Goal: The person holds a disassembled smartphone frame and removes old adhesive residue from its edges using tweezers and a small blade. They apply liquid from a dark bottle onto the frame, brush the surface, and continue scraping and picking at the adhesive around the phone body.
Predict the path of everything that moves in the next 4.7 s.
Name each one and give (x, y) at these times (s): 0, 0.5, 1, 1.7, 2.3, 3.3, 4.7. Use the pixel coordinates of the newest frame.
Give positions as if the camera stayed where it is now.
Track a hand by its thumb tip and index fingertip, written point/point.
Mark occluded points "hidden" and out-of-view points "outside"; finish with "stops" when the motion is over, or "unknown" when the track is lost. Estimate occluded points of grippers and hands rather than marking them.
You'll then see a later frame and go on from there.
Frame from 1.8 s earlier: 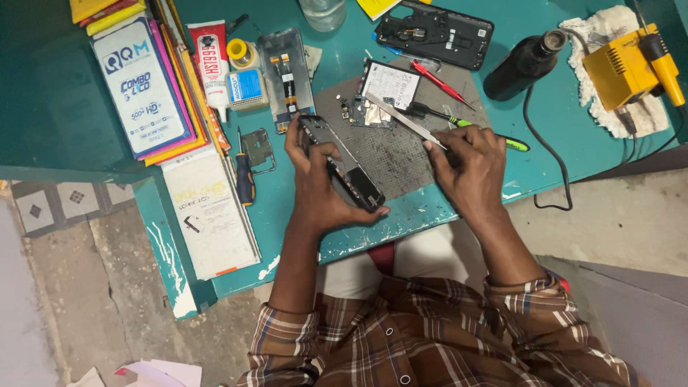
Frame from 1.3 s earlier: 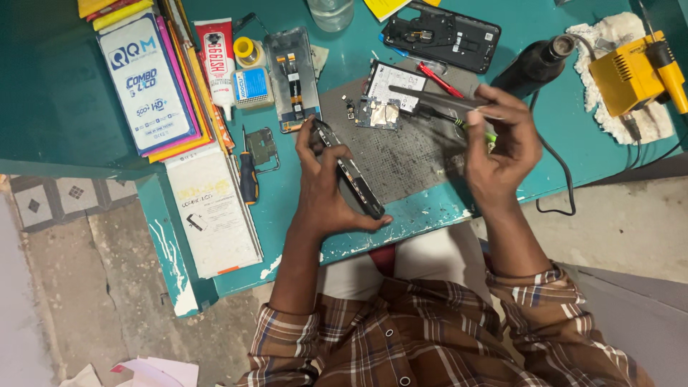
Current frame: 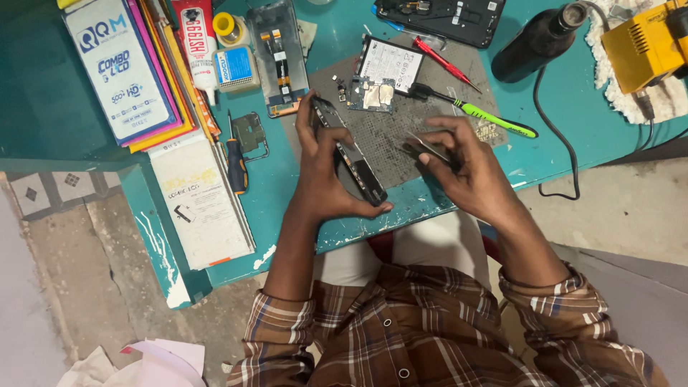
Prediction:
disassembled smartphone frame: (348, 151) (325, 128) (320, 128) (310, 119) (311, 121) (315, 123) (313, 155)
metal tweezers: (443, 157) (434, 158) (431, 160) (416, 152) (417, 154) (420, 165) (370, 105)
left hand: (391, 202)/(349, 138) (377, 183)/(333, 103) (371, 186)/(327, 103) (363, 183)/(279, 71) (365, 183)/(277, 68) (366, 183)/(280, 72) (350, 223)/(264, 106)
right hand: (421, 158)/(424, 130) (405, 170)/(391, 154) (393, 184)/(384, 165) (385, 178)/(369, 160) (386, 180)/(369, 161) (382, 184)/(370, 160) (332, 117)/(327, 104)

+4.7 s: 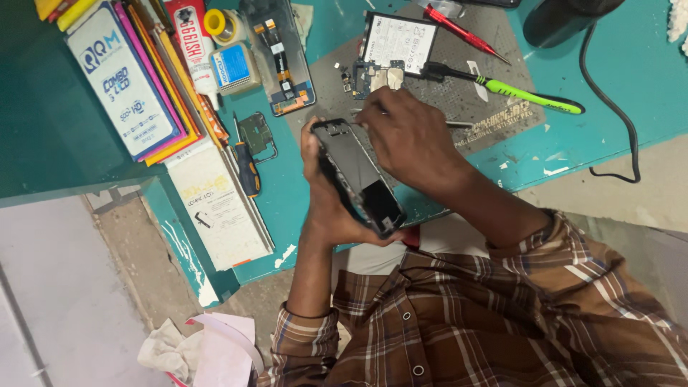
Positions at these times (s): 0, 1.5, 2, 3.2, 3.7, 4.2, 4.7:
disassembled smartphone frame: (358, 177) (204, 182) (240, 170) (337, 126) (332, 151) (299, 173) (283, 186)
metal tweezers: (414, 118) (393, 176) (402, 164) (416, 112) stops
dark bottle with yellow label: (564, 15) (564, 15) (564, 15) (564, 15) (564, 15) (564, 15) (526, 11)
left hand: (400, 240)/(305, 136) (199, 243)/(225, 126) (218, 239)/(270, 114) (338, 151)/(337, 110) (388, 212)/(294, 127) (332, 232)/(275, 145) (320, 253)/(255, 147)
right hand: (371, 129)/(365, 115) (378, 142)/(392, 114) (395, 136)/(399, 130) (386, 139)/(373, 124) (381, 166)/(370, 154) (518, 35)/outside (482, 37)/outside

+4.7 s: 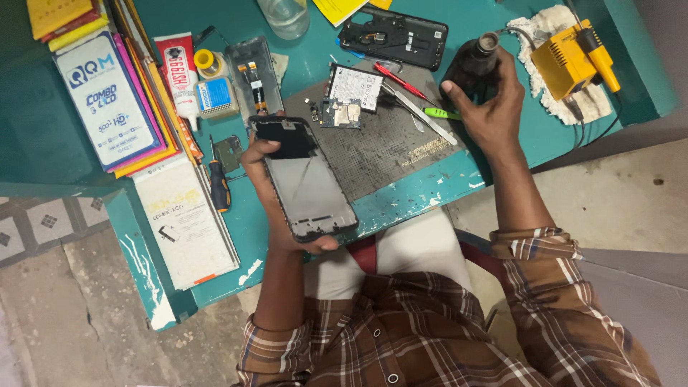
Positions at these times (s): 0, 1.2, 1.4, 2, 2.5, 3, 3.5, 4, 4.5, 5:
disassembled smartphone frame: (303, 180) (298, 180) (299, 182) (303, 184) (305, 186) (311, 190) (318, 197) (315, 196) (319, 203) (323, 214)
dark bottle with yellow label: (471, 70) (422, 171) (426, 149) (449, 172) (446, 172) (444, 166) (442, 160) (442, 167) (432, 157) (428, 149)
left hand: (336, 238)/(277, 149) (345, 239)/(267, 155) (344, 241)/(268, 157) (347, 247)/(272, 158) (350, 253)/(274, 160) (356, 261)/(281, 162) (359, 267)/(292, 168) (354, 266)/(288, 169) (287, 164)/(298, 134) (356, 289)/(299, 185)
right hand: (443, 85)/(480, 48) (412, 185)/(438, 142) (419, 176)/(425, 128) (440, 184)/(442, 182) (431, 191)/(425, 195) (428, 187)/(417, 188) (425, 178)/(414, 180) (429, 185)/(417, 189) (417, 173)/(405, 177) (412, 165)/(399, 167)

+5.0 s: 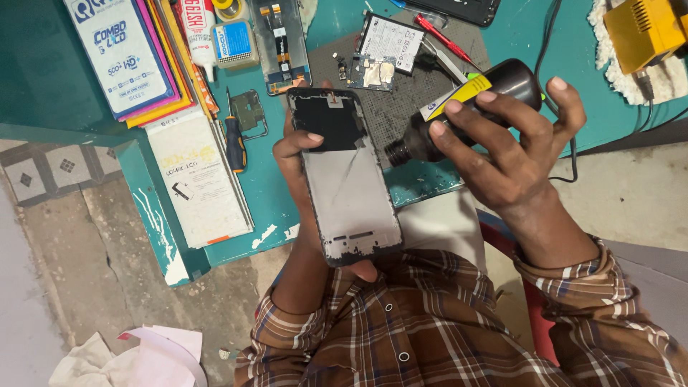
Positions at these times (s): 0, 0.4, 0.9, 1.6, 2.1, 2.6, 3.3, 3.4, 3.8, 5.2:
disassembled smartphone frame: (344, 176) (344, 185) (349, 197) (354, 212) (357, 215) (330, 155) (333, 146) (334, 146) (333, 145) (321, 138)
metal tweezers: (454, 70) (454, 70) (454, 70) (454, 70) (454, 70) (454, 70) (435, 60) (434, 58) (433, 58) (413, 151)
dark bottle with yellow label: (467, 112) (465, 104) (468, 93) (474, 78) (475, 67) (495, 47) (518, 23) (518, 23) (518, 23) hidden
left hand: (374, 258)/(320, 142) (344, 171)/(317, 139) (373, 253)/(328, 158) (370, 248)/(331, 171) (372, 293)/(336, 183) (376, 214)/(326, 133) (382, 200)/(329, 124) (382, 200)/(329, 124) (381, 198)/(329, 125) (374, 194)/(318, 120)
right hand: (445, 129)/(432, 130) (442, 121)/(430, 123) (442, 109)/(432, 112) (452, 92)/(439, 92) (458, 85)/(441, 73) unknown

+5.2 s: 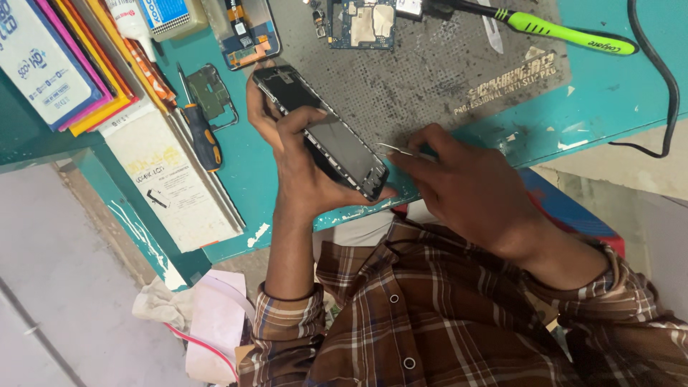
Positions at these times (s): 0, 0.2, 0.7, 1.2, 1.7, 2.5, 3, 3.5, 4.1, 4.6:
metal tweezers: (441, 162) (440, 161) (436, 162) (441, 173) (448, 175) (440, 113) (420, 109) (432, 132) (410, 107) (409, 113)
left hand: (394, 191)/(315, 111) (394, 192)/(314, 110) (394, 192)/(314, 111) (393, 191)/(312, 110) (393, 183)/(307, 110) (393, 203)/(309, 111) (392, 204)/(300, 100) stops
right hand: (423, 183)/(394, 156) (421, 181)/(394, 155) (417, 186)/(392, 154) (425, 196)/(398, 163) (424, 196)/(400, 164) (397, 140)/(383, 125) (375, 126)/(367, 118) (388, 155)/(371, 133) (374, 126)/(362, 106) (371, 125)/(360, 107)

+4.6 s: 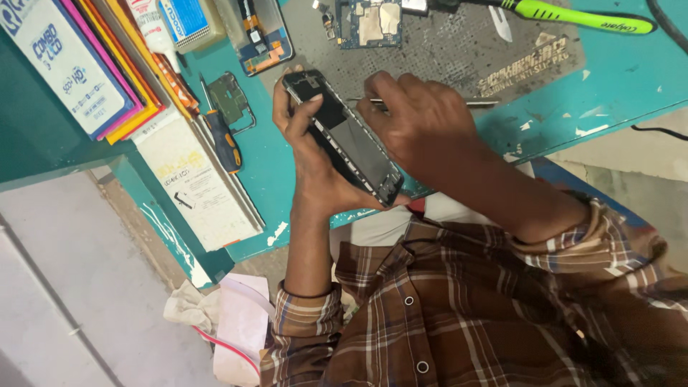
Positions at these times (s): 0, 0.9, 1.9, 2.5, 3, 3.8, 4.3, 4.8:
metal tweezers: (424, 102) (464, 151) (460, 150) (461, 150) (461, 150) (439, 128) (451, 142) (467, 161)
right hand: (386, 120)/(374, 102) (417, 171)/(405, 153) (413, 164)/(396, 147) (414, 169)/(398, 146) (409, 174)/(394, 144) (394, 147)/(378, 126) (405, 165)/(388, 138) (419, 186)/(406, 153)

